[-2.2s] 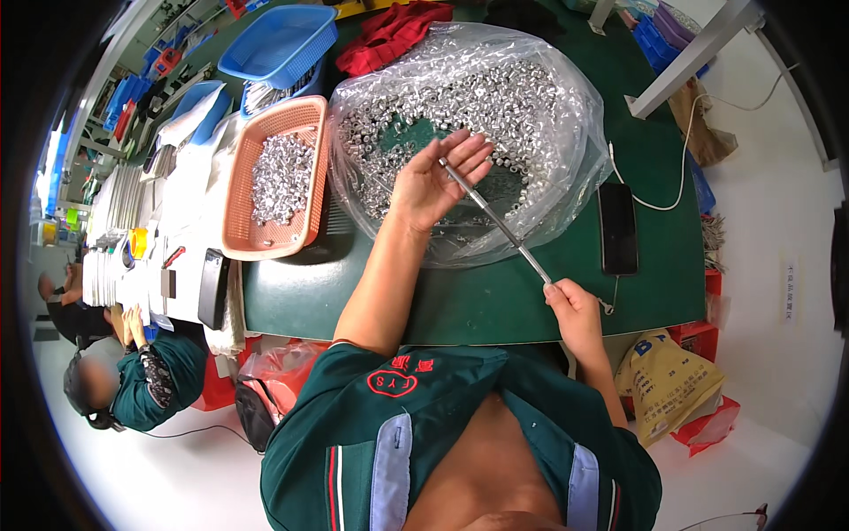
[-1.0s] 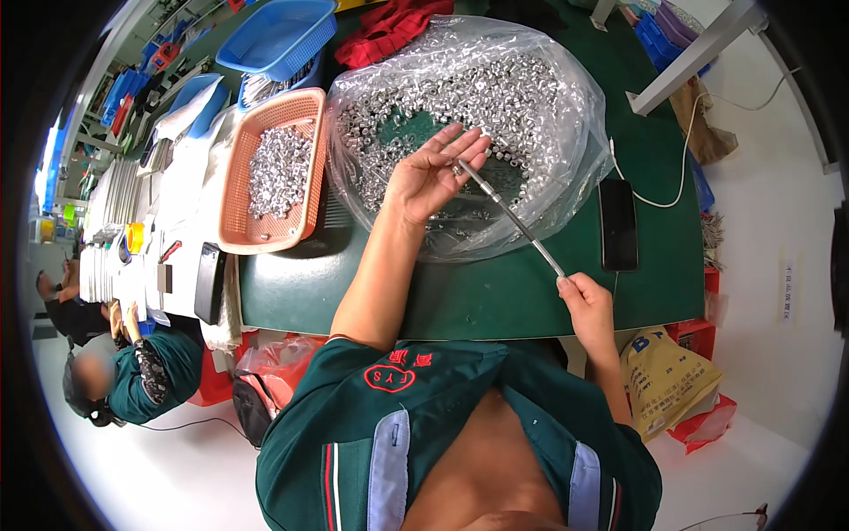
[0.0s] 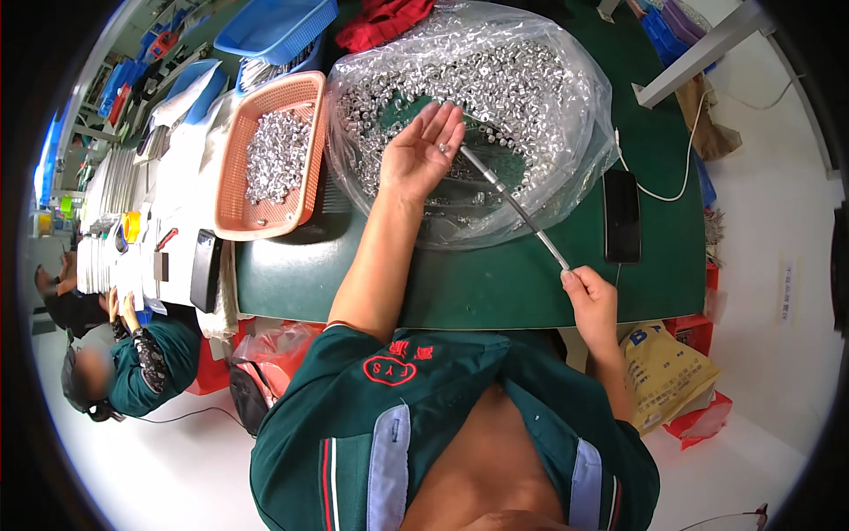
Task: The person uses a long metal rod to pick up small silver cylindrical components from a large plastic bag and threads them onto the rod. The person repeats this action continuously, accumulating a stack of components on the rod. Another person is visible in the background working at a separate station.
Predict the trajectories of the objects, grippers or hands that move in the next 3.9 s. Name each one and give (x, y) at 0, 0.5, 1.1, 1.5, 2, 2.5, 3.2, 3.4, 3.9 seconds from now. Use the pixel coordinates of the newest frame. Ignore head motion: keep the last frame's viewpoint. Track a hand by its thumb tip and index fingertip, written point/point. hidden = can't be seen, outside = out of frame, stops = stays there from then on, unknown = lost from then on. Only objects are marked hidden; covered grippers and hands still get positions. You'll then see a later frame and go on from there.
long metal rod: (517, 207) (506, 208) (510, 209) (511, 194) (533, 194) (518, 213) (508, 220) (535, 206) (545, 185)
left hand: (419, 118)/(435, 106) (448, 140)/(453, 104) (452, 127)/(466, 112) (493, 159)/(510, 174) (483, 201)/(483, 188) (447, 161)/(456, 148) (477, 176)/(476, 167) (514, 197)/(515, 185) (510, 201)/(524, 174)
right hand: (567, 272)/(570, 285) (559, 274)/(563, 285) (555, 279)/(556, 296) (552, 268)/(550, 285) (568, 268)/(563, 284) (563, 282)/(564, 296) (562, 285)/(565, 294) (563, 270)/(559, 284) (569, 267)/(565, 282)

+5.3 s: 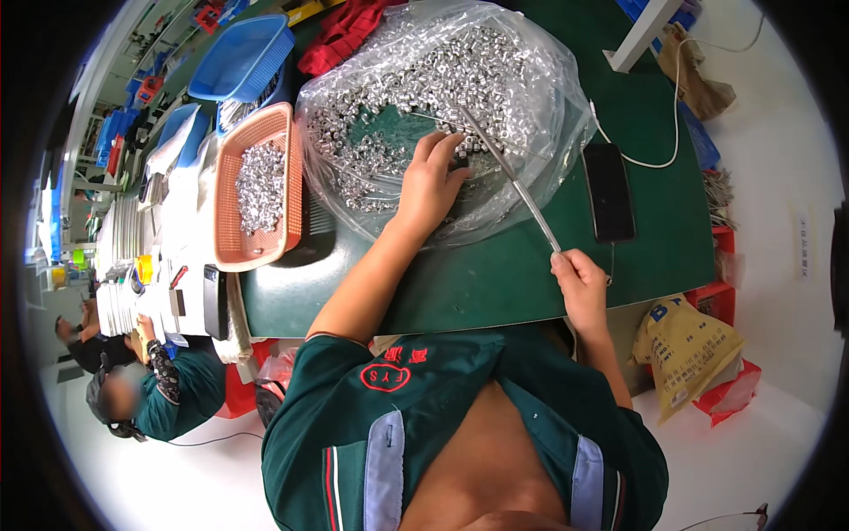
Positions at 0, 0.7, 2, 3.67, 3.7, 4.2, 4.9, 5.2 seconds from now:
long metal rod: (512, 177) (509, 181) (492, 193) (476, 200) (476, 199) (497, 181) (475, 206) (471, 204)
left hand: (463, 166)/(458, 140) (443, 136)/(438, 129) (413, 140)/(432, 135) (404, 140)/(422, 144) (409, 140)/(427, 144) (424, 162)/(425, 153) (404, 160)/(408, 147) (435, 176)/(436, 166)
right hand: (554, 255)/(555, 270) (552, 256)/(555, 270) (547, 259)/(551, 272) (535, 263)/(540, 279) (534, 263)/(539, 279) (544, 255)/(544, 272) (541, 267)/(546, 278) (531, 269)/(534, 281)

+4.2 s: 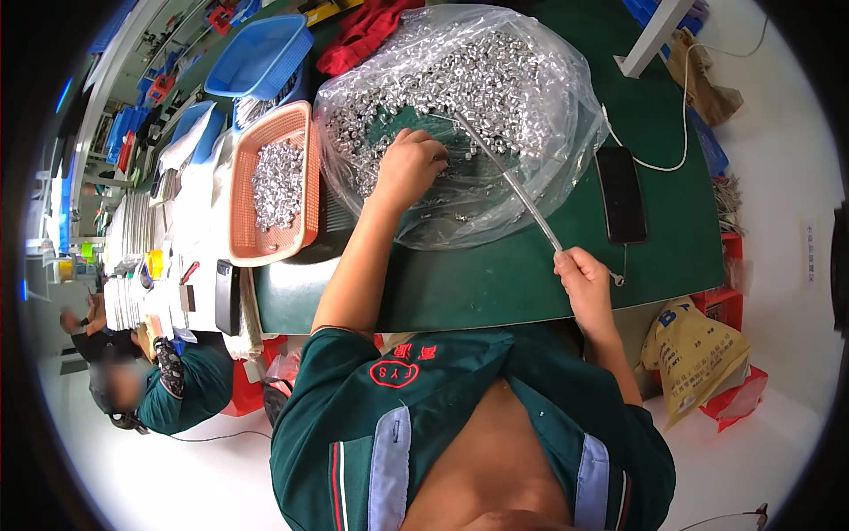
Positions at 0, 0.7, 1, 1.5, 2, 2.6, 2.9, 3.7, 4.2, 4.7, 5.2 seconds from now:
long metal rod: (512, 182) (491, 207) (487, 204) (520, 175) (514, 182) (490, 195) (493, 195) (493, 196) (501, 203) (529, 175) (525, 175)
third handful of small silver components: hidden hidden hidden hidden (444, 126) (425, 137) (429, 139) (416, 143) (445, 149) hidden hidden
left hand: (441, 163)/(442, 154) (422, 159)/(426, 147) (453, 175)/(454, 165) (471, 159)/(472, 146) (439, 125)/(445, 120) (416, 130)/(424, 126) (420, 139)/(426, 135) (406, 140)/(417, 117) (439, 142)/(441, 128) (478, 157)/(484, 137) (486, 158)/(491, 143)
right hand: (557, 255)/(558, 272) (554, 267)/(559, 278) (545, 268)/(547, 281) (561, 252)/(560, 268) (557, 254)/(558, 269) (549, 259)/(554, 272) (550, 259)/(554, 272) (551, 262)/(554, 275) (550, 262)/(555, 276) (565, 252)/(564, 267) (565, 253)/(564, 268)

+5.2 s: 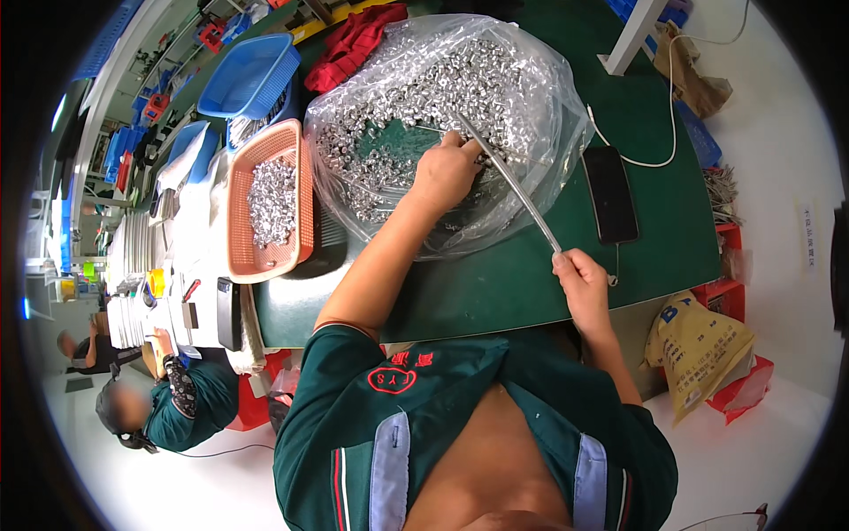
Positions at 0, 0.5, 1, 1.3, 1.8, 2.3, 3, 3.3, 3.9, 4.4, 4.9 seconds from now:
long metal rod: (512, 181) (509, 184) (489, 198) (492, 196) (492, 192) (494, 193) (498, 196) (502, 200) (497, 195) (495, 200) (500, 190)
fourth handful of small silver components: hidden (439, 145) (420, 144) (422, 144) (428, 162) (428, 160) hidden hidden hidden hidden (437, 173)
left hand: (474, 167)/(478, 151) (433, 139)/(444, 135) (405, 134)/(421, 137) (407, 136)/(423, 140) (409, 137)/(428, 138) (414, 136)/(427, 137) (422, 138)/(432, 143) (440, 149)/(447, 153) (411, 140)/(429, 142) (421, 145)/(434, 148) (423, 132)/(457, 151)

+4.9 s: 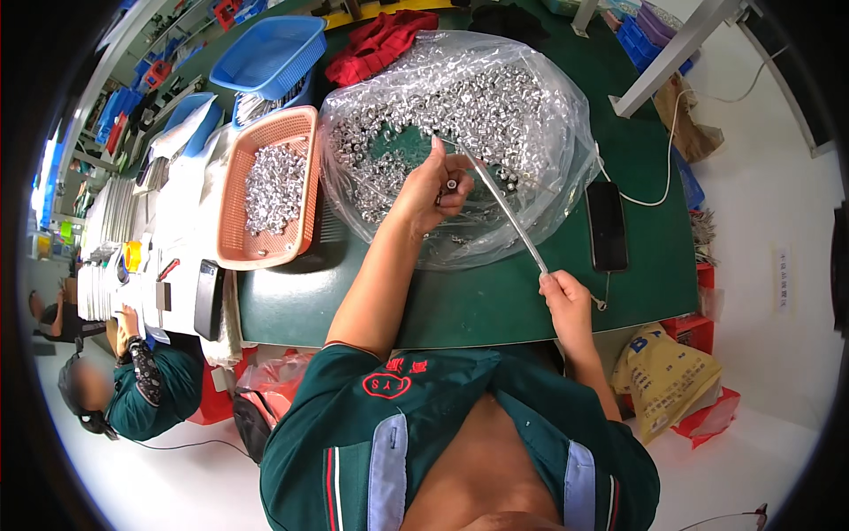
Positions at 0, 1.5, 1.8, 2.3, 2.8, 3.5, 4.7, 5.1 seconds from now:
long metal rod: (507, 210) (507, 223) (515, 222) (511, 228) (504, 211) (500, 233) (511, 213) (505, 224)
fourth handful of small silver components: (451, 185) hidden hidden hidden (420, 183) hidden (442, 177) hidden
left hand: (445, 143)/(474, 167) (444, 163)/(458, 154) (453, 172)/(467, 167) (459, 174)/(471, 168) (401, 132)/(454, 139) (423, 139)/(456, 154) (442, 152)/(456, 152) (448, 155)/(444, 167)
right hand: (543, 277)/(544, 293) (562, 273)/(571, 284) (578, 264)/(587, 274) (569, 268)/(579, 274) (558, 272)/(562, 281) (557, 279)/(571, 290) (557, 276)/(559, 288) (548, 281)/(550, 294)

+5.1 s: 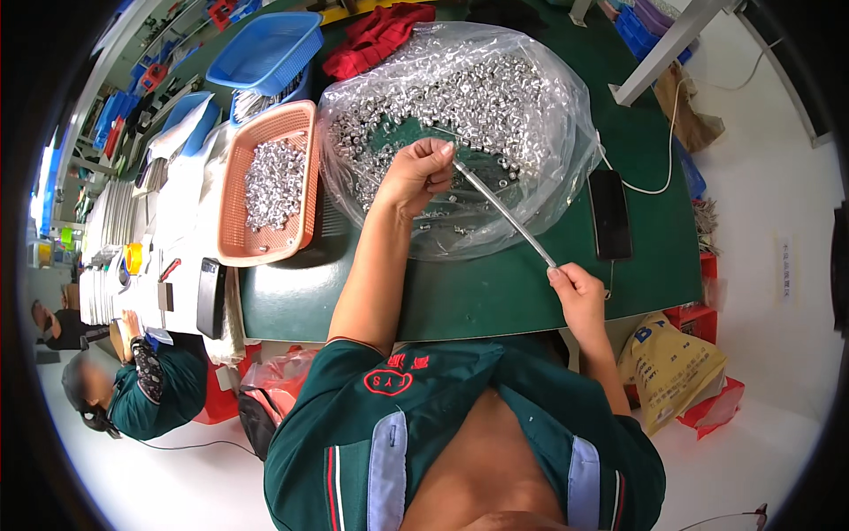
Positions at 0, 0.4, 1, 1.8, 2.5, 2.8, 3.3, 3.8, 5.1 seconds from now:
long metal rod: (507, 214) (500, 214) (500, 208) (507, 204) (502, 204) (523, 162) (474, 123) (481, 119) (453, 138)
fourth handful of small silver components: hidden hidden hidden (429, 143) (432, 145) (441, 148) (396, 136) (394, 134) (409, 139)
left hand: (449, 145)/(445, 157) (436, 144)/(442, 148) (437, 136)/(446, 145) (414, 135)/(429, 136) (419, 134)/(438, 141) (430, 136)/(446, 146) (384, 128)/(400, 132) (381, 127)/(397, 131) (398, 129)/(413, 133)
right hand: (552, 271)/(554, 283) (547, 274)/(550, 294) (544, 267)/(548, 278) (557, 271)/(560, 284) (556, 270)/(561, 283) (550, 241)/(557, 251) (523, 166)/(532, 160) (525, 164)/(539, 162) (509, 223)/(514, 228)

